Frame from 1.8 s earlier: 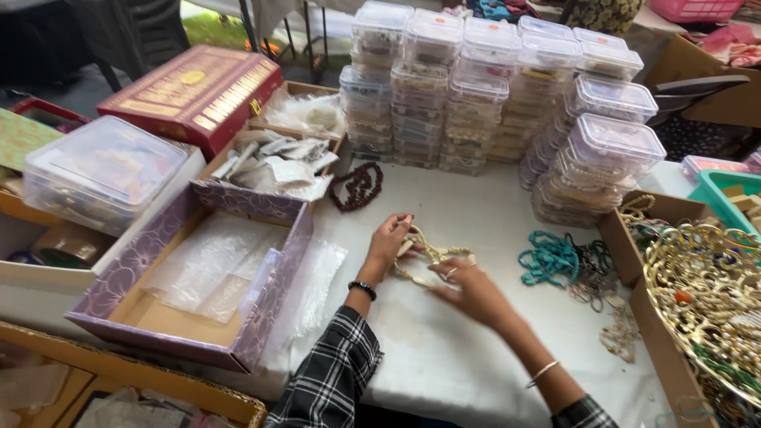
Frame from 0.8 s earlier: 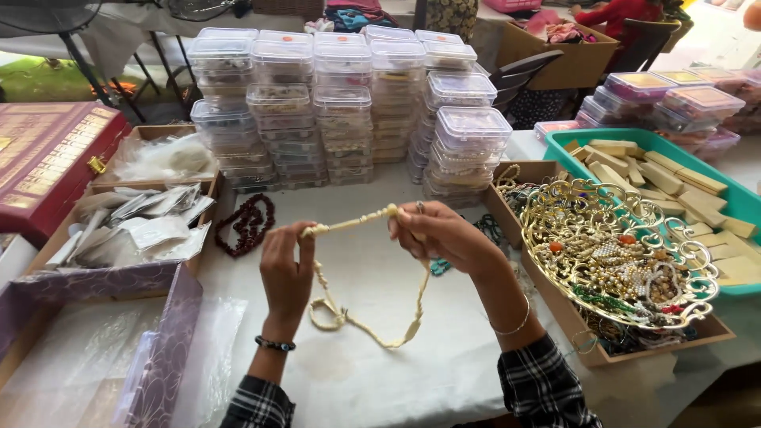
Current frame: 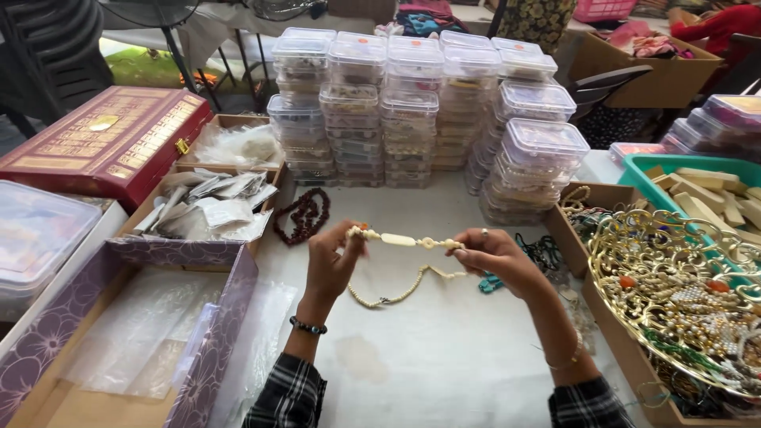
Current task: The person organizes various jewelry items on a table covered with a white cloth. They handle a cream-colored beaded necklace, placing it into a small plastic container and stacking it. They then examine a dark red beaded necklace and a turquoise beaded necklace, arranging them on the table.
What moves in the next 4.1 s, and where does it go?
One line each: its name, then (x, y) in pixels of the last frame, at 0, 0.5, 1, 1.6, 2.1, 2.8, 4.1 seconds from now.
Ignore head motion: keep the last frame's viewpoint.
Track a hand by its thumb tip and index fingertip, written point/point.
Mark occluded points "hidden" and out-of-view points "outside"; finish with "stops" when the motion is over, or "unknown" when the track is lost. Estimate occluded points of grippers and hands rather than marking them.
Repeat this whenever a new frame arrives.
cream beaded necklace: (402, 264) (430, 315) (401, 301) (416, 312) (409, 327) (413, 298) (422, 234)
left hand: (361, 227)/(361, 226) (368, 247)/(375, 254) (360, 239)/(344, 218) (359, 255)/(354, 242) (363, 258)/(356, 241) (376, 262)/(364, 243) (374, 248)/(385, 244)
right hand: (460, 252)/(451, 252) (524, 236)/(506, 232) (424, 273)/(415, 262) (455, 418)/(455, 410) outside/(455, 414) (400, 257)/(397, 235) (473, 198)/(476, 204)

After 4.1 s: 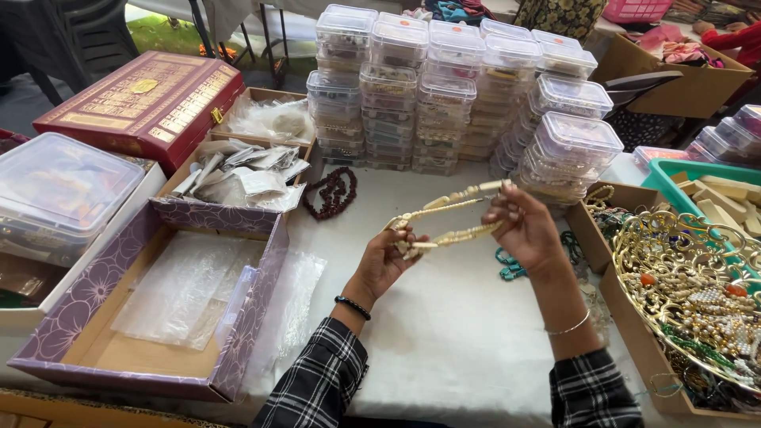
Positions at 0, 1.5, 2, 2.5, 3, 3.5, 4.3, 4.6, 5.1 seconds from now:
cream beaded necklace: (452, 220) (427, 266) (414, 242) (376, 189) stops
turquoise multi-strand beaded necklace: (514, 262) (514, 262) (514, 262) (514, 262) (514, 262) (523, 257) (441, 287) (435, 287) (435, 232)
left hand: (400, 231)/(410, 228) (400, 224)/(446, 255) (386, 221)/(420, 230) (336, 236)/(350, 228) (344, 238)/(358, 232) (366, 239)/(378, 235) (445, 300)/(446, 277) (428, 266)/(438, 276) (390, 243)/(396, 247)
right hand: (504, 188)/(506, 195) (435, 271)/(424, 234) (425, 223)/(415, 205) (392, 215)/(359, 195) (425, 267)/(410, 254) (465, 264)/(462, 258) (456, 284)/(444, 281) (463, 265)/(446, 226) (511, 200)/(520, 168)

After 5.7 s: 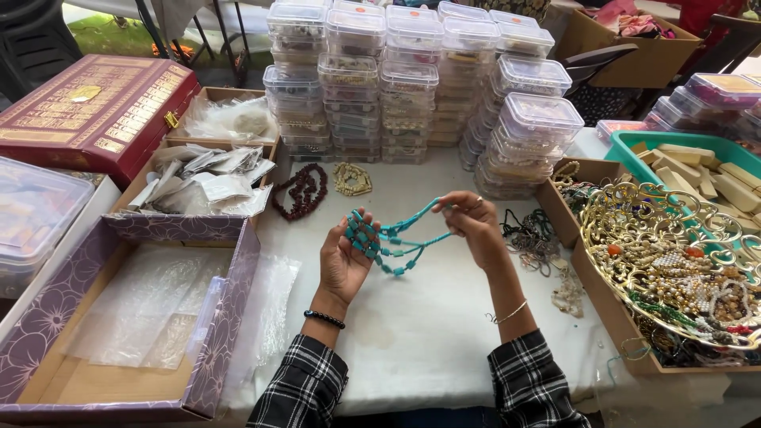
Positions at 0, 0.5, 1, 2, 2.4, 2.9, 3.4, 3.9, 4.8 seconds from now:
turquoise multi-strand beaded necklace: (394, 239) (404, 224) (442, 154) (411, 277) (416, 274) (423, 273) (426, 266) (424, 261) (421, 257)
left hand: (345, 219)/(362, 213) (387, 243)/(386, 246) (386, 248)/(384, 240) (410, 271)/(410, 257) (412, 277)/(410, 257) (405, 260)/(400, 245) (417, 238)/(408, 230) (407, 232)/(404, 229) (408, 241)/(408, 229)
right hand: (449, 208)/(444, 202) (453, 166)/(441, 155) (449, 102)/(439, 72) (430, 292)/(424, 288) (436, 225)/(433, 219) (437, 222)/(437, 218) (437, 220)/(435, 219) (439, 220)/(437, 219) (425, 259)/(420, 257)

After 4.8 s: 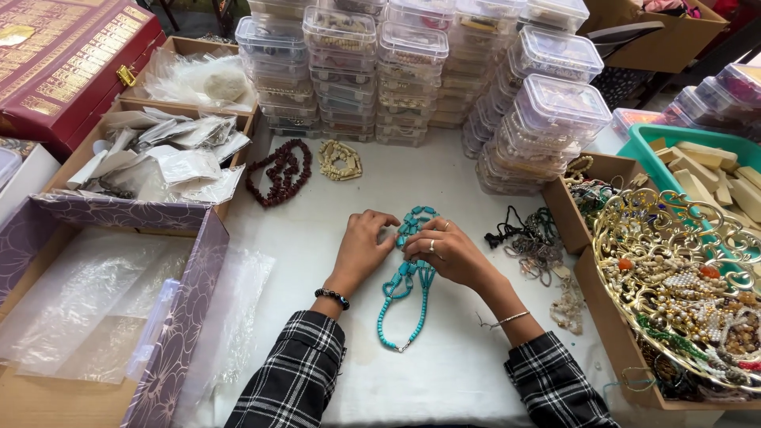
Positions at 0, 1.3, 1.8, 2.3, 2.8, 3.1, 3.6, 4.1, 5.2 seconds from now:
left hand: (395, 238)/(396, 225) (395, 245)/(385, 240) (403, 234)/(398, 230) (400, 237)/(407, 228) (390, 234)/(394, 219) (403, 243)/(405, 231) (427, 268)/(419, 266) (418, 359)/(399, 348) (394, 391)/(381, 371)
right hand: (412, 261)/(407, 258) (425, 260)/(411, 256) (433, 262)/(400, 255) (448, 247)/(422, 242) (459, 243)/(430, 224) (456, 246)/(424, 215) (472, 235)/(445, 232) (463, 234)/(443, 220) (402, 235)/(408, 210)

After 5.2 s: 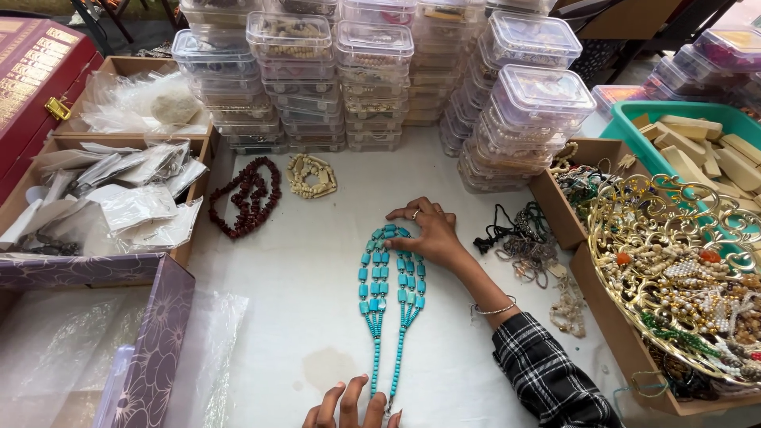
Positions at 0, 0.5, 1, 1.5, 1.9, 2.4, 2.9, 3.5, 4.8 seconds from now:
turquoise multi-strand beaded necklace: (391, 295) (390, 298) (392, 296) (391, 294) (391, 293) (392, 293) (394, 294) (390, 305) (370, 291)
left hand: (393, 418)/(377, 397) (390, 418)/(378, 400) (394, 421)/(383, 407) (393, 420)/(383, 407) (390, 416)/(383, 404) (393, 417)/(385, 404) (392, 415)/(384, 404) (393, 415)/(388, 403) (320, 381)/(307, 377)
right hand: (384, 251)/(388, 222) (392, 240)/(387, 220) (389, 227)/(391, 221) (388, 233)/(391, 220) (390, 231)/(393, 211) (388, 244)/(393, 209) (387, 246)/(397, 209) (368, 279)/(364, 232) (397, 266)/(382, 237)

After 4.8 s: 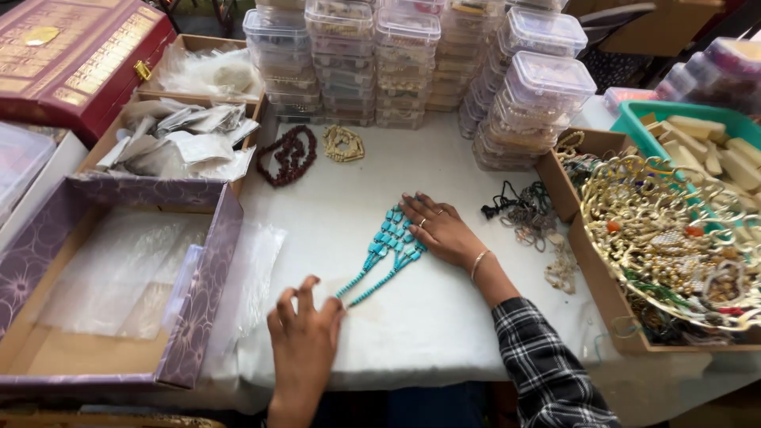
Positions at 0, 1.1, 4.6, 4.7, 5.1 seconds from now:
turquoise multi-strand beaded necklace: (388, 247) (399, 260) hidden (419, 289) (434, 272)
left hand: (340, 315)/(329, 310) (346, 352)/(344, 325) (439, 255)/(465, 251) (442, 255)/(467, 253) (446, 249)/(469, 244)
right hand: (412, 231)/(401, 207) (439, 244)/(424, 203) unknown

